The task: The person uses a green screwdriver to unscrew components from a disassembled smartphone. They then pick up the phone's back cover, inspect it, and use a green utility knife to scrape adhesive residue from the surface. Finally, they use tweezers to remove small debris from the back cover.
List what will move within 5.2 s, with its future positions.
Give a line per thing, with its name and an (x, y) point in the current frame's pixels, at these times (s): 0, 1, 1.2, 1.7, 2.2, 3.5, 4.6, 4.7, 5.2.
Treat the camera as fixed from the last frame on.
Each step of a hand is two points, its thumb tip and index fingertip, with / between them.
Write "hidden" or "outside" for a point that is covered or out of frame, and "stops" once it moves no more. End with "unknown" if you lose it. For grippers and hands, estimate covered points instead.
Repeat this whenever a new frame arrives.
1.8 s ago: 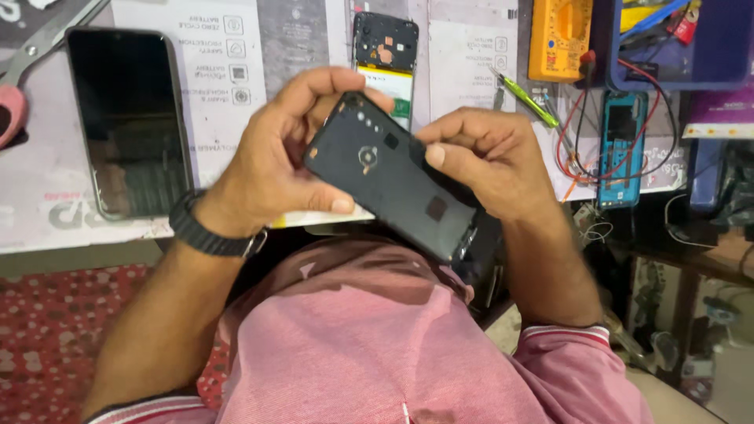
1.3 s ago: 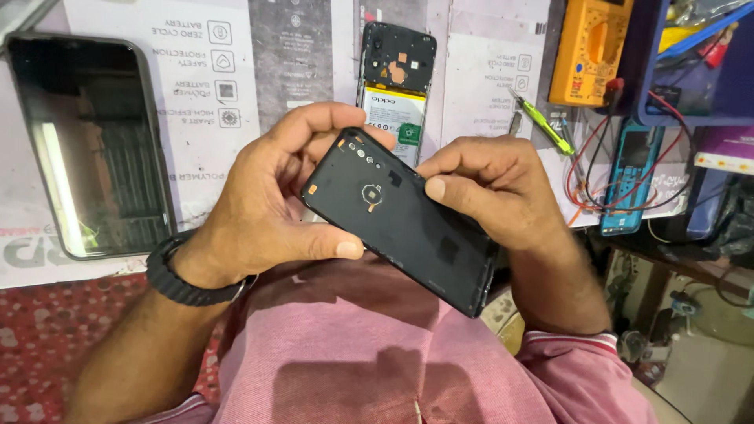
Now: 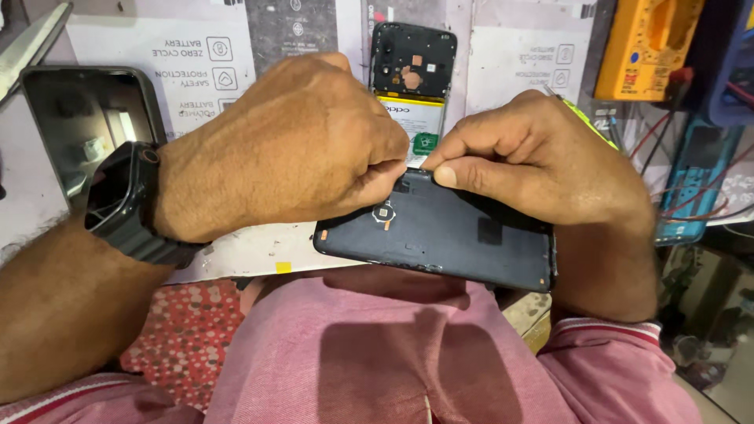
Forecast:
black phone back cover: (434, 227) (429, 230) (432, 233) (433, 234) (429, 233) (414, 231) (411, 242) (413, 241) (409, 247)
left hand: (394, 169)/(363, 169) (394, 176)/(366, 168) (393, 179)/(367, 170) (392, 175)/(376, 179) (373, 166)/(368, 175) (373, 172)/(363, 170) (379, 178)/(358, 182) (380, 175)/(366, 181) (380, 171)/(379, 170)
right hand: (447, 175)/(430, 169) (439, 181)/(427, 178) (441, 185)/(428, 179) (424, 188)/(424, 180) (418, 182)/(423, 179) (419, 177)/(419, 170) (428, 183)/(415, 187) (428, 181)/(415, 184) (429, 180)/(420, 180)

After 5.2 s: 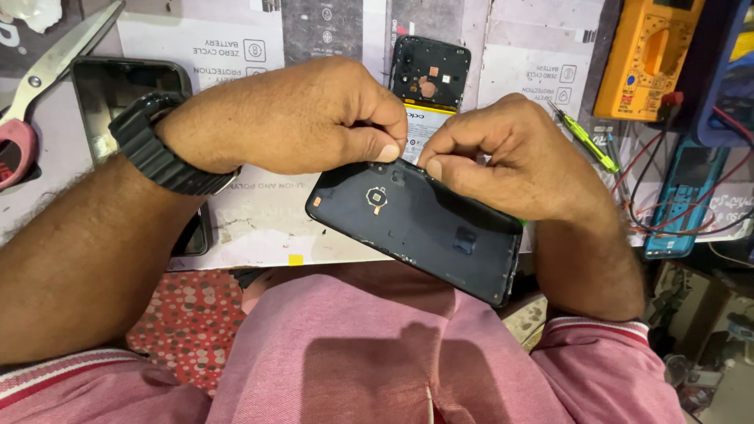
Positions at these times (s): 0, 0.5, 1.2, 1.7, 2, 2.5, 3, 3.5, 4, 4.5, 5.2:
black phone back cover: (416, 230) (422, 222) (395, 195) (395, 193) (381, 190) (340, 185) (391, 176) (431, 146) (445, 156) (448, 195) (445, 207)
long metal tweezers: hidden hidden hidden hidden hidden hidden hidden hidden outside (587, 234) (529, 218)
left hand: (392, 156)/(390, 157) (396, 152)/(392, 155) (388, 133)/(379, 148) (380, 128)/(379, 139) (367, 129)/(361, 144) (325, 120)/(329, 128) (360, 108)/(349, 122) (399, 81)/(399, 91) (404, 89)/(414, 102) (418, 129)/(421, 143) (425, 131)/(431, 137)
right hand: (437, 167)/(427, 168) (443, 155)/(434, 169) (733, 159)/outside (634, 172)/(659, 157) (565, 148)/(584, 130) outside outside outside outside/(725, 73) (524, 209)/(539, 175) (482, 200)/(501, 170)

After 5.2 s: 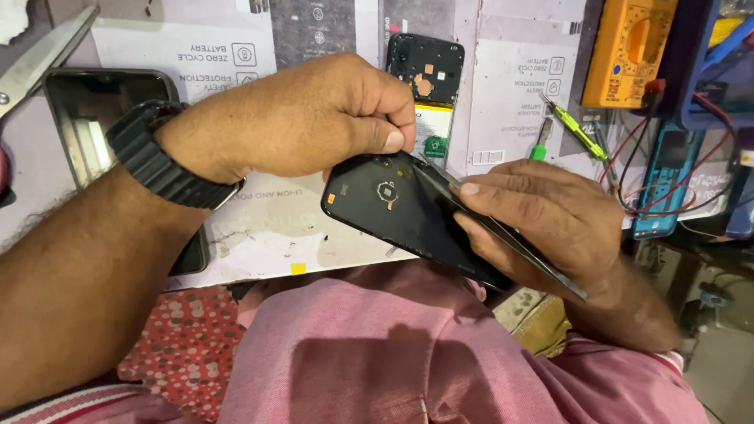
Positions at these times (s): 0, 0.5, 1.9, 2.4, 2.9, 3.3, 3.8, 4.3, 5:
black phone back cover: (422, 219) (421, 217) (417, 217) (416, 218) (418, 219) (417, 221) (419, 213) (410, 210) (409, 210)
long metal tweezers: (500, 228) (495, 225) (491, 227) (489, 228) (497, 220) (499, 220) (498, 219) (484, 224) (488, 220)
left hand: (400, 147)/(405, 152) (400, 144)/(407, 148) (399, 142)/(407, 147) (399, 144)/(408, 146) (401, 147)/(411, 147) (401, 151)/(407, 151) (404, 159)/(412, 152) (399, 145)/(406, 139) (395, 149)/(390, 150)
right hand: (456, 211)/(472, 185) (458, 210)/(470, 185) (454, 208)/(464, 186) (452, 206)/(461, 186) (461, 199)/(474, 184) (462, 194)/(472, 183) (463, 192)/(471, 181) (457, 196)/(463, 182) (449, 196)/(461, 175)

